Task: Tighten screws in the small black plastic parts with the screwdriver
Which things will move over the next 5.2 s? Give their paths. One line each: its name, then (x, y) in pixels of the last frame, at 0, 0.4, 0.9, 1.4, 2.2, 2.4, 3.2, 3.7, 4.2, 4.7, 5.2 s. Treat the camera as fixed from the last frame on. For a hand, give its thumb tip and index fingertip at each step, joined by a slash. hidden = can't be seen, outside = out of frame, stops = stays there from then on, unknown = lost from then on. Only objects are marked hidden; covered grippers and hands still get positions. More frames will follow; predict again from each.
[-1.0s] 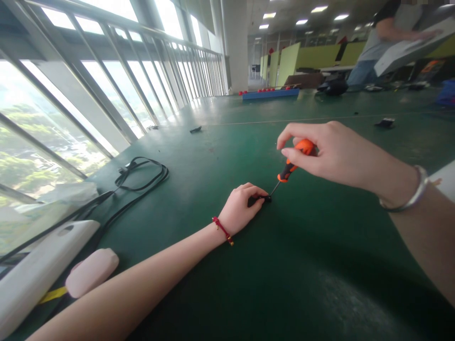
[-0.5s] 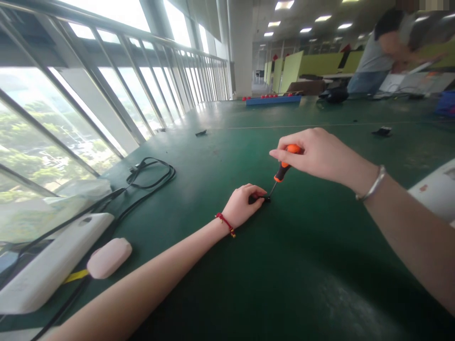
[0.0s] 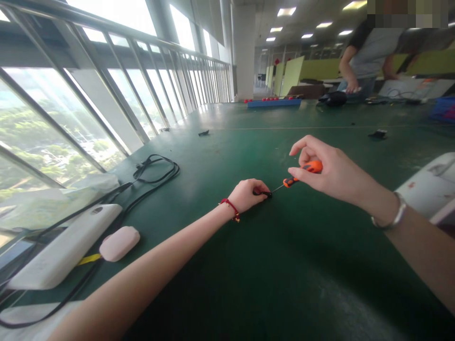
orange and black screwdriver: (297, 177) (294, 181) (296, 179) (274, 181) (276, 180) (278, 177) (272, 180) stops
small black plastic part: (264, 194) (257, 186) (260, 186) (260, 188) (264, 186) (265, 188) stops
left hand: (265, 197)/(269, 196) (259, 188)/(263, 187) (263, 188)/(265, 187) (267, 191)/(266, 188) (267, 187)/(267, 186) (266, 187)/(266, 186) (264, 205)/(264, 204) (261, 204)/(262, 204) (262, 208)/(263, 209) (265, 209)/(265, 211) (256, 196)/(255, 194)
right hand: (289, 170)/(292, 163) (291, 184)/(281, 180) (297, 190)/(289, 183) (275, 194)/(273, 191) (277, 192)/(272, 185) (278, 192)/(273, 183) (274, 193)/(270, 184) stops

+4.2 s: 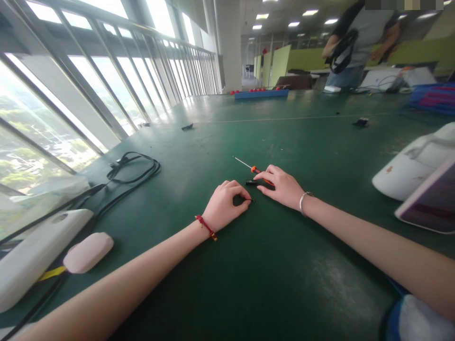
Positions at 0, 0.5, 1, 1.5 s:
left hand: (248, 202)/(249, 203) (251, 203)/(251, 205) (240, 190)/(240, 188) (116, 179)/(111, 180)

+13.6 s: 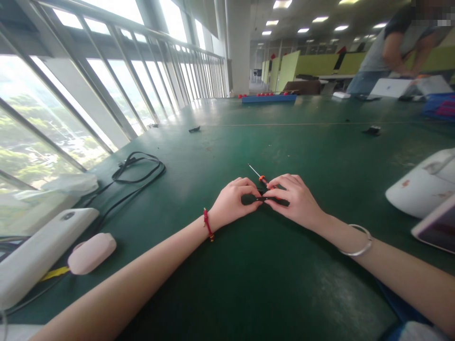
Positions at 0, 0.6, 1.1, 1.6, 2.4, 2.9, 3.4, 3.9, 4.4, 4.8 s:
orange and black screwdriver: (265, 183) (265, 183) (265, 183) (265, 183) (265, 183) (265, 183) (265, 183) (285, 171) (292, 155) (284, 159)
small black plastic part: (261, 196) (263, 197) (258, 192) (224, 175) (155, 190) (154, 188) (155, 189) (155, 190) (253, 186) (256, 188)
left hand: (262, 203)/(261, 201) (261, 202)/(262, 201) (255, 198)/(255, 198) (222, 182)/(223, 181) (148, 187)/(143, 187) (152, 190)/(148, 189) (152, 191)/(148, 188) (154, 192)/(150, 190) (252, 190)/(252, 189) (258, 192)/(257, 188)

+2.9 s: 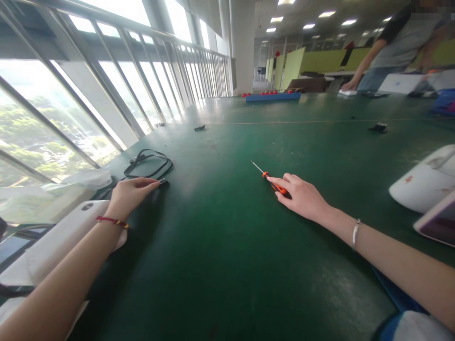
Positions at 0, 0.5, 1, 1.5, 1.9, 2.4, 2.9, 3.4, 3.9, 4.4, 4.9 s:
orange and black screwdriver: (271, 181) (271, 181) (288, 166) (294, 150) (287, 154) (282, 156) (283, 158) stops
small black plastic part: (163, 183) (164, 184) (164, 184) (256, 181) (260, 183) stops
left hand: (161, 185)/(157, 184) (162, 186)/(157, 183) (163, 186)/(159, 184) (256, 185)/(255, 184) (261, 187)/(260, 183) stops
right hand: (278, 193)/(268, 179) (277, 193)/(268, 178) (284, 172)/(281, 169) (290, 132)/(297, 138) (284, 138)/(291, 144) (282, 150)/(286, 142) (279, 144)/(284, 146) (279, 149)/(280, 142) (276, 144)/(281, 152) (277, 150)/(279, 144) (279, 145)/(282, 148)

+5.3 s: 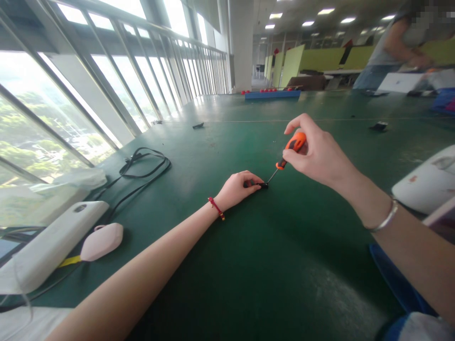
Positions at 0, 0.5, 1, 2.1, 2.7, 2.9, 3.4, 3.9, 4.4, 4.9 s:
right hand: (282, 150)/(284, 142) (281, 147)/(286, 147) (279, 146)/(287, 150) (277, 151)/(284, 150) (279, 155)/(286, 145) (277, 147)/(287, 152) (280, 150)/(287, 141) (278, 146)/(285, 149) (282, 142)/(283, 141) (271, 145)/(281, 147)

